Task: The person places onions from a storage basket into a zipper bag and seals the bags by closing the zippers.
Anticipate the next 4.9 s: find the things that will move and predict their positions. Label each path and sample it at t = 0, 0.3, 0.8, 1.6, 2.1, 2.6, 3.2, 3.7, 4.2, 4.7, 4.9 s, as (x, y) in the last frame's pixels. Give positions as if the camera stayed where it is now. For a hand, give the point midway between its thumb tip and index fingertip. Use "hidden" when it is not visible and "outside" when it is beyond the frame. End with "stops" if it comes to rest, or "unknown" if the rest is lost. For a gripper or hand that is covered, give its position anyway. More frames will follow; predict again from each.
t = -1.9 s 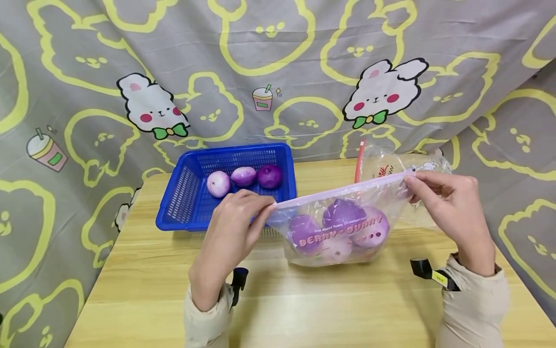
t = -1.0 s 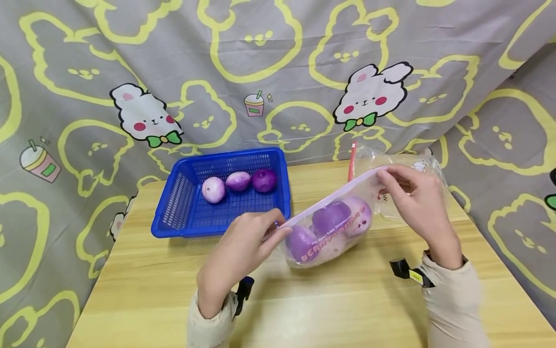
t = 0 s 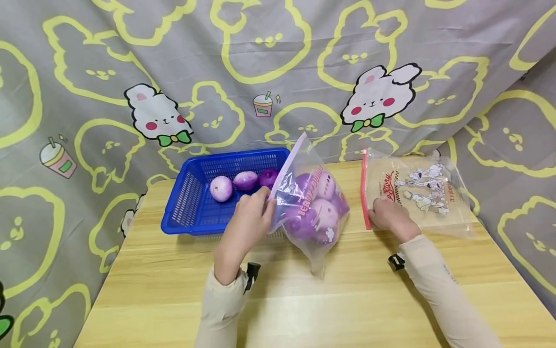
lilac-zipper bag of onions: (311, 206) (320, 207) (354, 215) (345, 210) stops
clear red-zipper bag: (415, 191) (421, 196) (438, 195) (388, 183) (309, 202) (311, 206) (310, 201) (322, 209) (328, 193) (316, 191) (312, 191)
left hand: (274, 204) (282, 212) (312, 231) (329, 224) (312, 217) (312, 221) (309, 226) (298, 242) (298, 223) (278, 208) (279, 209)
right hand: (373, 216) (376, 221) (405, 202) (400, 199) (330, 228) (311, 236) (324, 215) (328, 215) (328, 208) (362, 206) (358, 199)

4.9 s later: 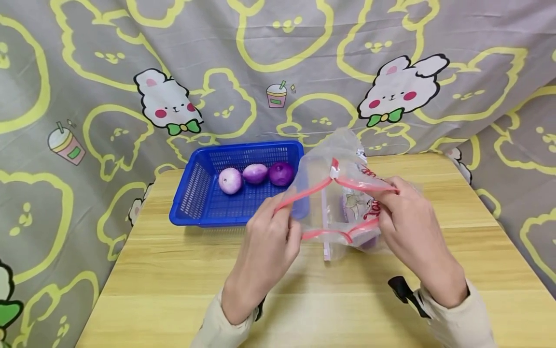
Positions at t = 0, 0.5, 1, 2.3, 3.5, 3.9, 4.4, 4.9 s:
clear red-zipper bag: (341, 191) (332, 204) (347, 231) (352, 220) (375, 224) stops
left hand: (295, 207) (288, 208) (284, 211) (278, 191) (281, 178) (284, 172) (288, 168) (289, 165)
right hand: (380, 199) (354, 195) (373, 204) (362, 205) (376, 201) (374, 203) (377, 204) (377, 207)

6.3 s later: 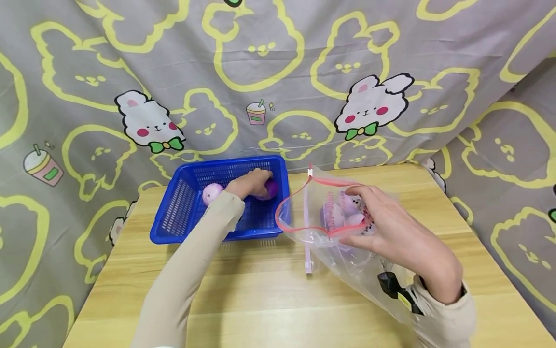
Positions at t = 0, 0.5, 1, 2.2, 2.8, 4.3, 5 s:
clear red-zipper bag: (343, 235) (343, 237) (343, 237) (336, 237) (332, 237) (328, 237) (327, 227)
dark purple onion: (268, 188) (266, 177) (262, 176) (253, 195) (265, 210) (336, 224) (335, 212)
left hand: (271, 187) (269, 178) (263, 175) (256, 196) (265, 217) (275, 227) (286, 238)
right hand: (344, 219) (342, 219) (342, 219) (338, 218) (332, 223) (333, 214) (358, 209)

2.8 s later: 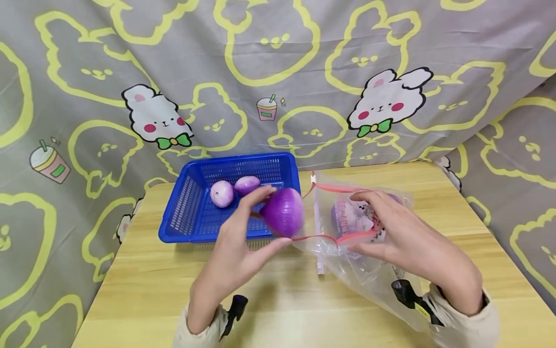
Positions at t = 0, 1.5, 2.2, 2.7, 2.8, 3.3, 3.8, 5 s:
dark purple onion: (283, 212) (359, 227) (358, 214) (348, 220) (347, 222) (349, 223) (355, 223) (356, 224)
left hand: (283, 218) (293, 229) (305, 241) (295, 227) (295, 226) (296, 227) (296, 223) (257, 208)
right hand: (352, 225) (356, 216) (381, 211) (359, 215) (358, 215) (355, 229) stops

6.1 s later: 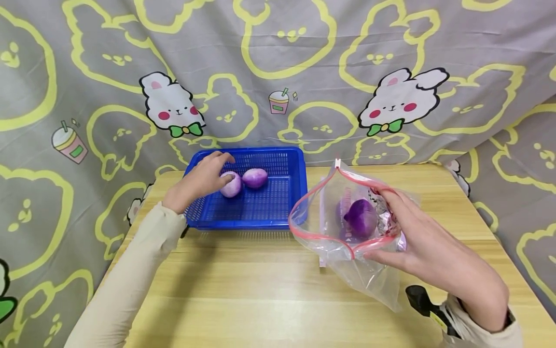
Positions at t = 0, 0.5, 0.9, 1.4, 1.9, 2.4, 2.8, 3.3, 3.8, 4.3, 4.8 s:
pale purple-white onion: (230, 184) (230, 184) (232, 184) (232, 184) (236, 178) (234, 179) (233, 180) (232, 187) (238, 186) (256, 186) (260, 184)
left hand: (233, 170) (236, 170) (234, 178) (235, 184) (238, 176) (237, 175) (234, 176) (233, 181) (244, 178) (258, 180) (262, 188)

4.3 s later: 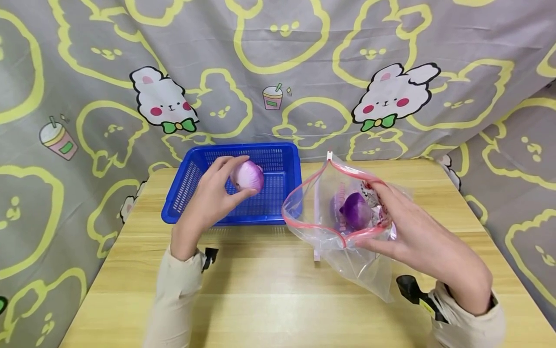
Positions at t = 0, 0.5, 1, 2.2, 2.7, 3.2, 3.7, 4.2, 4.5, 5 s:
pale purple-white onion: (248, 178) (254, 183) (269, 189) (304, 212) (356, 243) (359, 249) (375, 246) (374, 252) stops
left hand: (252, 176) (256, 183) (267, 192) (305, 215) (304, 230) (303, 226) (298, 224) (305, 232) (290, 215) (272, 199)
right hand: (354, 212) (351, 211) (345, 217) (339, 222) (351, 210) (364, 236) (381, 215) (372, 227) stops

